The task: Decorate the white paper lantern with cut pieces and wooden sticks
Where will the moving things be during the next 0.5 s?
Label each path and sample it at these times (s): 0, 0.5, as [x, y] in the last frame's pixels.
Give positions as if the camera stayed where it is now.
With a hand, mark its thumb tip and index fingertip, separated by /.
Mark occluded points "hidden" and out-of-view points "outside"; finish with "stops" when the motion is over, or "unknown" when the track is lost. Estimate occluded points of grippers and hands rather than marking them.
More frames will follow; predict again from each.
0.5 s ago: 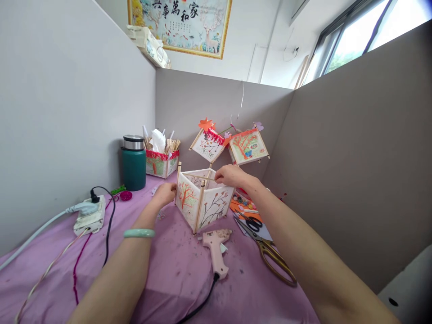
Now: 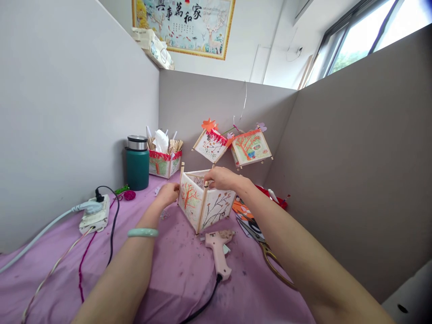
right hand: [211, 186]/[206, 185] [216, 179]/[208, 175]

